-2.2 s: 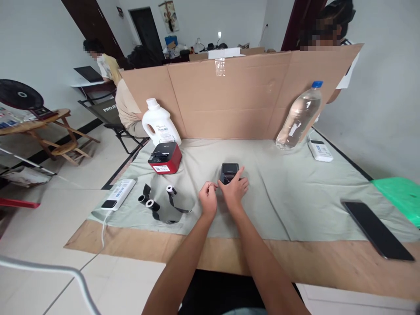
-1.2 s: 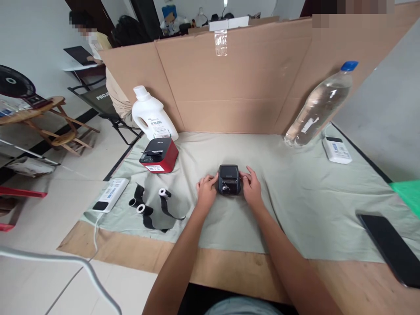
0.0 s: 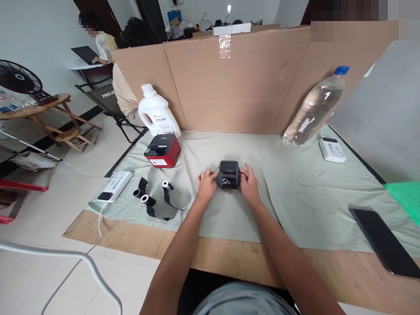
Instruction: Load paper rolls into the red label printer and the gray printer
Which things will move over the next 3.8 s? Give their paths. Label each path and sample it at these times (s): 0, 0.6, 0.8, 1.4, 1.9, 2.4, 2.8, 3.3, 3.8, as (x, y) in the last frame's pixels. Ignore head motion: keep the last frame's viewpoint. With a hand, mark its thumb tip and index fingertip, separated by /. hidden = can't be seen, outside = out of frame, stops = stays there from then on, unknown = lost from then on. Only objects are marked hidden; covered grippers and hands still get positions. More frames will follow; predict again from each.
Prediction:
right hand: (242, 174)/(244, 163) (241, 175)/(244, 163) (241, 175)/(244, 163) (241, 175)/(244, 163) (245, 173)/(243, 164) (240, 167)/(238, 157) (240, 167)/(239, 157) (239, 168)/(235, 163) (233, 171)/(233, 167)

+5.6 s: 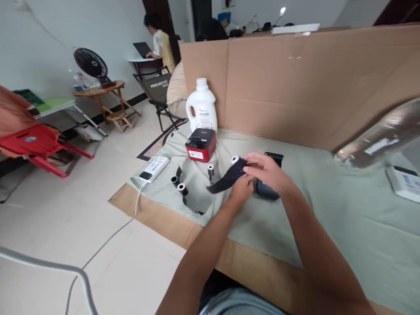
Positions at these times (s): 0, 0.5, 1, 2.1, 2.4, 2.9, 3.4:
black paper roll: (237, 164) (269, 175) (270, 178) (269, 180) (269, 180) hidden hidden
black paper roll: (211, 169) (211, 169) (211, 169) (212, 172) (203, 182) stops
left hand: (254, 179)/(255, 174) (264, 191)/(276, 189) (260, 187)/(270, 182) (211, 171)/(212, 165) (202, 181)/(205, 176) (257, 176)/(258, 169) (264, 175)/(262, 167)
right hand: (244, 168)/(243, 163) (277, 175)/(271, 171) (275, 170)/(273, 166) (282, 163)/(282, 152) (281, 164)/(279, 153) (279, 177)/(276, 177) (274, 177)/(269, 169)

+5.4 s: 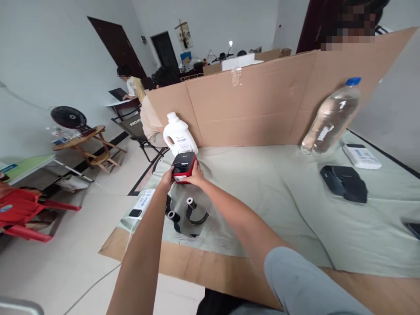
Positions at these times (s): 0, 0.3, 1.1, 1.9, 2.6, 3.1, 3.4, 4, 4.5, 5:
red and black label printer: (184, 167) (197, 164) (250, 177) (252, 177) (251, 178) (251, 177) (250, 177) (252, 179) (247, 181) (242, 180)
black paper roll: hidden hidden hidden hidden hidden hidden hidden hidden (250, 156) (226, 159)
left hand: (175, 167)/(179, 168) (185, 165)/(187, 166) (237, 183)/(234, 174) (237, 187)/(241, 182) (237, 188)/(241, 182) (243, 188)/(249, 183) (243, 188)/(246, 180) (243, 190)/(244, 178) (234, 186)/(228, 174) (223, 184)/(218, 177)
right hand: (180, 181)/(196, 161) (195, 179)/(206, 155) (249, 195)/(262, 169) (255, 193)/(263, 171) (255, 193)/(265, 170) (260, 189)/(257, 175) (255, 170)/(251, 173) (247, 177)/(246, 174) (245, 165)/(248, 158) (219, 157)/(224, 158)

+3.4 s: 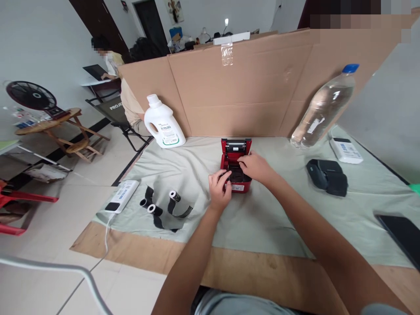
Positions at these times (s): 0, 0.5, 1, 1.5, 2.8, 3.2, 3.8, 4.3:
red and black label printer: (236, 170) (237, 172) (232, 174) (226, 173) (226, 173) (226, 173) (226, 173) (236, 170)
black paper roll: (175, 196) (175, 196) (175, 196) (175, 196) (175, 196) (177, 197) (215, 161) (235, 168)
black paper roll: hidden hidden (238, 147) (211, 149) (173, 163) stops
left hand: (228, 181)/(231, 173) (228, 183)/(229, 171) (219, 179)/(212, 166) (209, 176)/(203, 169) (208, 176)/(210, 168) (216, 173)/(213, 168) unknown
right hand: (241, 163)/(237, 166) (233, 169)/(233, 166) (231, 156)/(235, 150) (201, 147)/(207, 149) (159, 171)/(160, 168) (171, 205)/(177, 202) (212, 160)/(211, 160) (234, 164)/(231, 161)

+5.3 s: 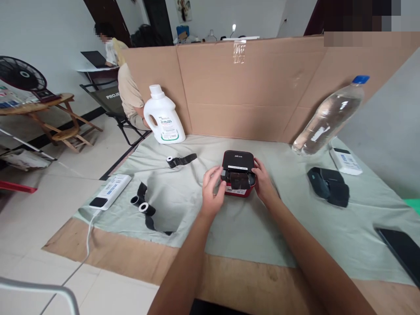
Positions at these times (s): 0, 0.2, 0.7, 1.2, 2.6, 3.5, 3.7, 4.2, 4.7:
red and black label printer: (238, 173) (238, 171) (239, 172) (238, 172) (236, 172) (166, 151) stops
left hand: (223, 180)/(225, 169) (220, 176)/(223, 164) (222, 177)/(225, 165) (223, 177)/(227, 166) (173, 192)/(180, 177) (155, 147)/(154, 152) (154, 150)/(153, 154) (140, 144)/(144, 142) (262, 236)/(268, 218)
right hand: (252, 168)/(251, 157) (251, 168)/(250, 157) (251, 168)/(250, 157) (251, 170)/(249, 157) (256, 168)/(251, 163) (175, 160)/(176, 145) (172, 161)/(174, 148) (190, 163)/(188, 151) (319, 183)/(348, 168)

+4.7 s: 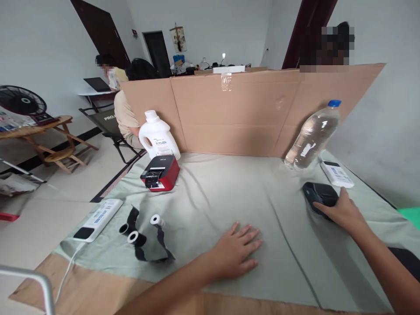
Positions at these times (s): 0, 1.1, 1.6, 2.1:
dark gray portable printer: (322, 198) (231, 197) stops
right hand: (313, 200)/(339, 183) (218, 186)/(232, 165) unknown

